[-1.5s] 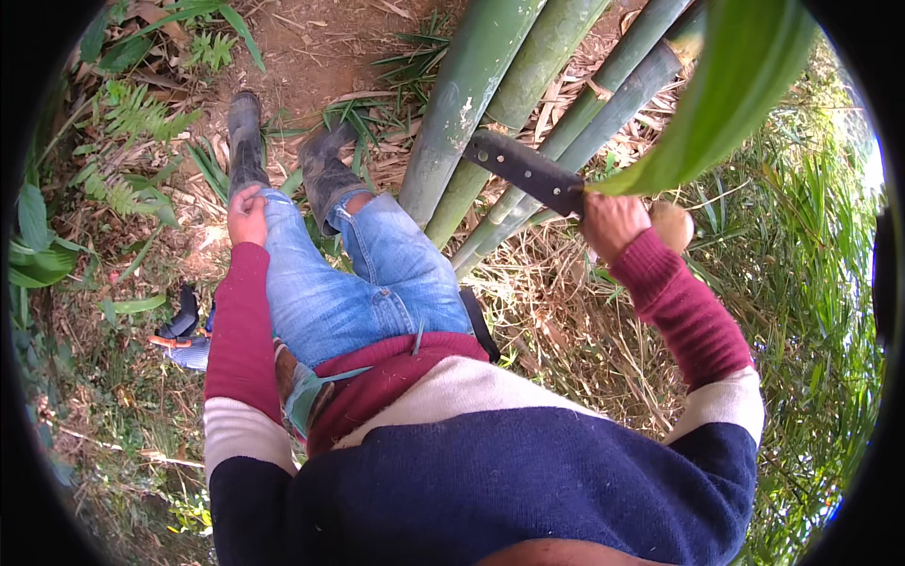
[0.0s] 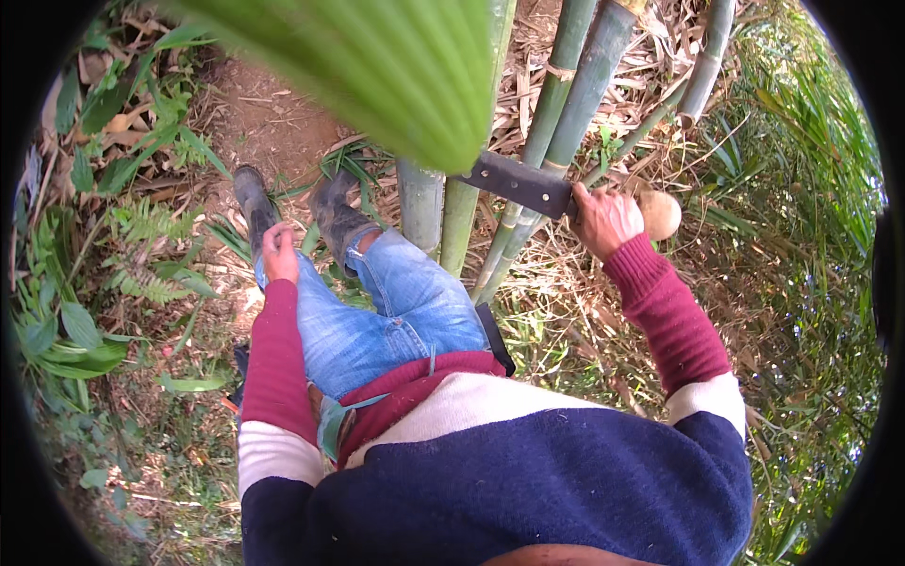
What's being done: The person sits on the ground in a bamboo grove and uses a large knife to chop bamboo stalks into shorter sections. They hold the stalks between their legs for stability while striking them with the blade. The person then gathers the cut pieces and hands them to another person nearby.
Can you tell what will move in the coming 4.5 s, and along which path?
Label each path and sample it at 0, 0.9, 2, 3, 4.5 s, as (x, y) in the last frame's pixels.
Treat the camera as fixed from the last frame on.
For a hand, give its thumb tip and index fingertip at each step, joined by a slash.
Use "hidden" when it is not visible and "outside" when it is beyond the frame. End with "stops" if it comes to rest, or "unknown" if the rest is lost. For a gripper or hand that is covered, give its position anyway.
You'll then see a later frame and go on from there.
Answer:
large knife with wooden handle: (557, 197) (498, 277) (541, 83) (451, 339) (591, 62)
left hand: (290, 225)/(286, 219) (352, 189)/(384, 202) (341, 201)/(366, 197) (339, 127)/(336, 120) (148, 133)/(133, 74)
right hand: (578, 206)/(585, 196) (515, 298)/(524, 288) (558, 111)/(566, 106) (427, 367)/(440, 362) (591, 45)/(571, 39)

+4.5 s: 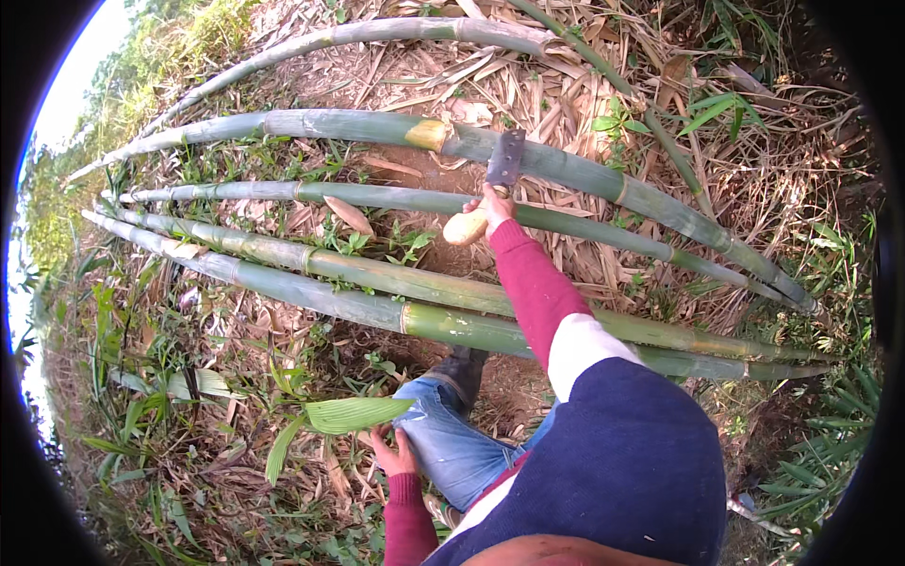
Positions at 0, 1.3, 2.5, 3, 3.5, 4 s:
large knife with wooden handle: (501, 175) (519, 251) (480, 262) (538, 231) (505, 238) (532, 251)
left hand: (402, 429)/(383, 419) (398, 353)/(387, 349) (396, 348)/(385, 344) (393, 351)/(384, 348) (397, 349)/(387, 348) (402, 347)/(390, 346)
right hand: (481, 181)/(480, 193) (506, 265)/(512, 267) (477, 282)/(487, 279) (522, 237)/(523, 239) (493, 250)/(497, 254) (519, 263)/(529, 264)

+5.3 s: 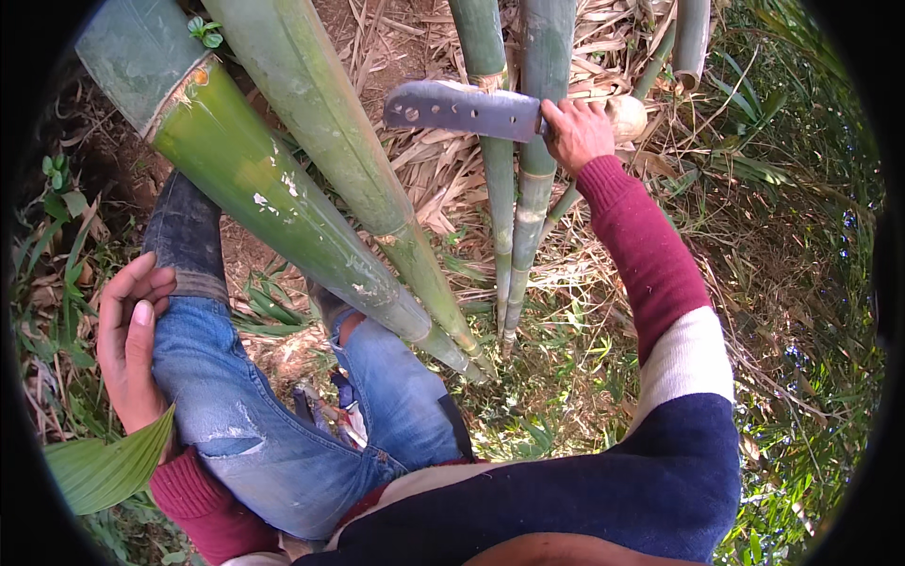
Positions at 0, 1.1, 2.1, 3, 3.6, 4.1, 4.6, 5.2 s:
large knife with wooden handle: (518, 117) hidden hidden (505, 92) (497, 69) (501, 79) (515, 81) (510, 125)
left hand: (139, 302)/(148, 257) (140, 300)/(148, 259) (132, 303)/(143, 264) (128, 312)/(137, 274) (127, 296)/(136, 263) (128, 308)/(139, 273) (126, 302)/(135, 267) (141, 308)/(146, 271)

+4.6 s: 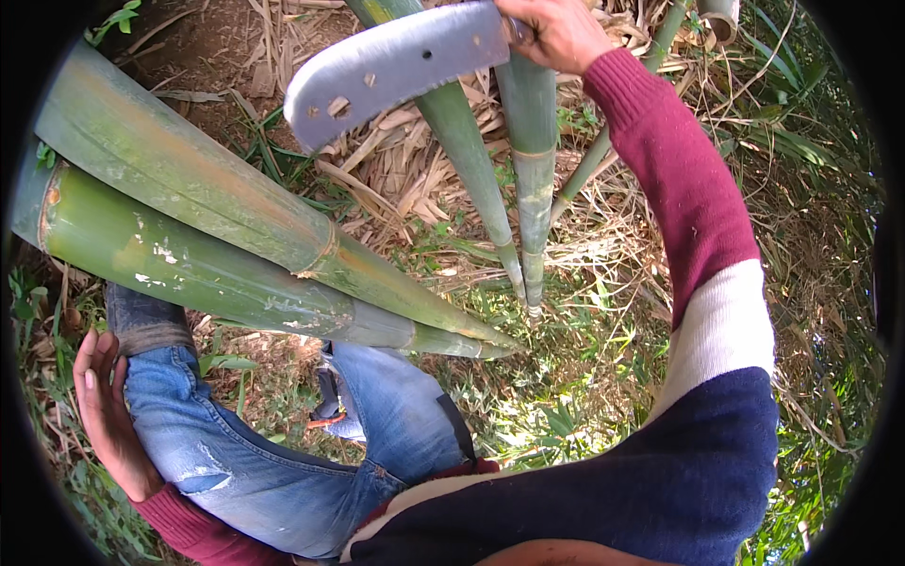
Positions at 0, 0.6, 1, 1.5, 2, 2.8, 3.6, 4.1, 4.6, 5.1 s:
large knife with wooden handle: (474, 37) (466, 97) (447, 85) (427, 3) (476, 78) outside (432, 64) (419, 59) (414, 31) (481, 80)
left hand: (80, 375)/(89, 332) (91, 379)/(97, 335) (112, 386)/(113, 342) (121, 404)/(120, 363) (118, 401)/(119, 365) (119, 395)/(119, 358) (117, 403)/(119, 366) (117, 401)/(117, 364) (115, 406)/(115, 367) (112, 394)/(114, 354)
right hand: (514, 31)/(511, 21) (508, 76)/(505, 66) (481, 59)/(494, 60) (467, 4)/(487, 3) (510, 60)/(523, 53) (462, 9)/(476, 1) (455, 55)/(470, 49) (446, 74)/(467, 64) (444, 36)/(465, 24) (504, 43)/(514, 36)

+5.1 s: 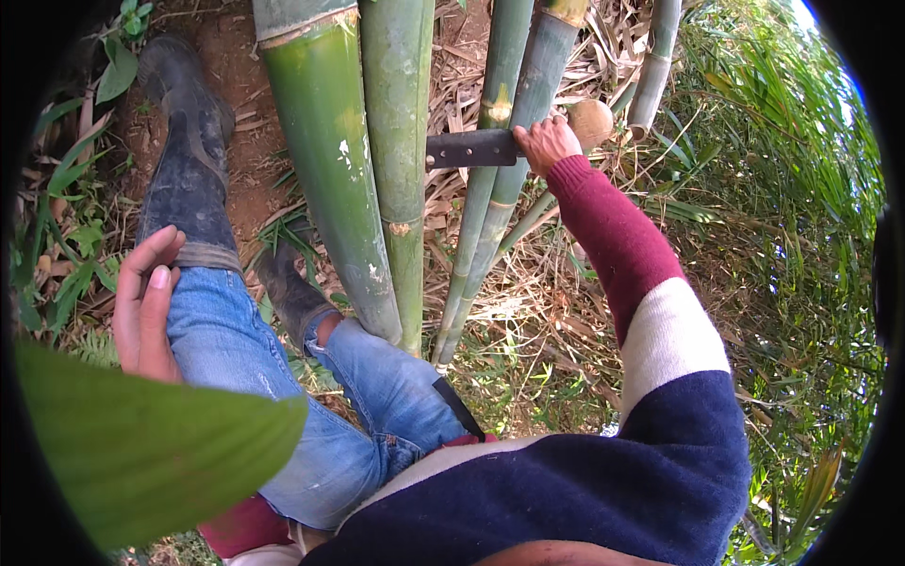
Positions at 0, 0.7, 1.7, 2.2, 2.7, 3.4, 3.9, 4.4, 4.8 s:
large knife with wooden handle: (503, 146) (493, 147) (452, 147) (450, 154) (428, 129) (500, 166) (509, 153) (503, 154) (512, 154)
left hand: (148, 273)/(161, 234) (197, 248)/(190, 212) outside outside outside outside (411, 1)/outside stops
right hand: (525, 128)/(530, 125) (510, 162)/(517, 152) (452, 134)/(435, 132) (448, 138)/(433, 137) (426, 128)/(414, 128) (502, 158)/(481, 158) (511, 154)/(498, 157) (506, 156)/(494, 160) (511, 147)/(500, 152)

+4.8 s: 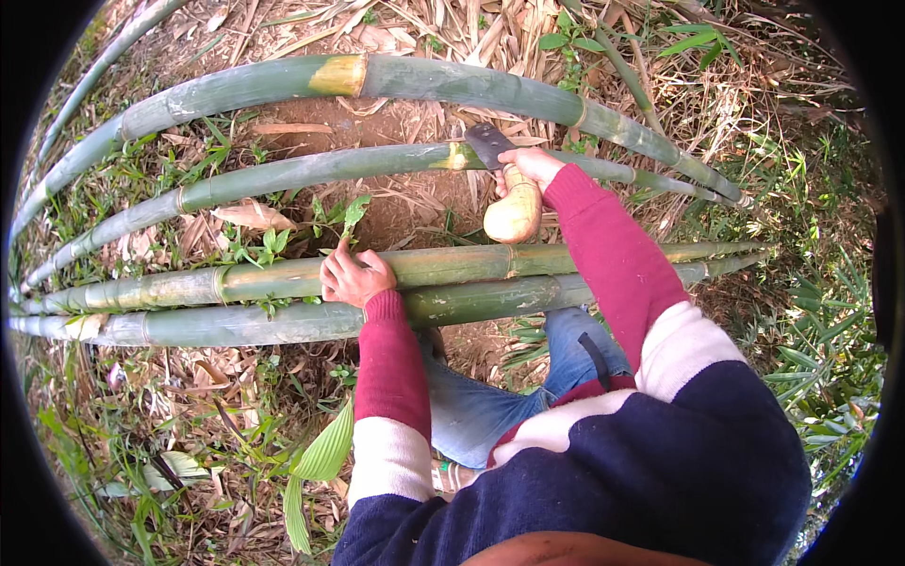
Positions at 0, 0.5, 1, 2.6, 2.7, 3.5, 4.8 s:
large knife with wooden handle: (499, 157) (481, 178) (508, 167) (494, 152) (498, 145) (512, 147) (534, 233)
right hand: (491, 157)/(492, 172) (484, 178)/(485, 194) (500, 167)/(501, 183) (489, 146)/(496, 159) (490, 139)/(497, 152) (514, 147)/(517, 155) (542, 236)/(541, 254)

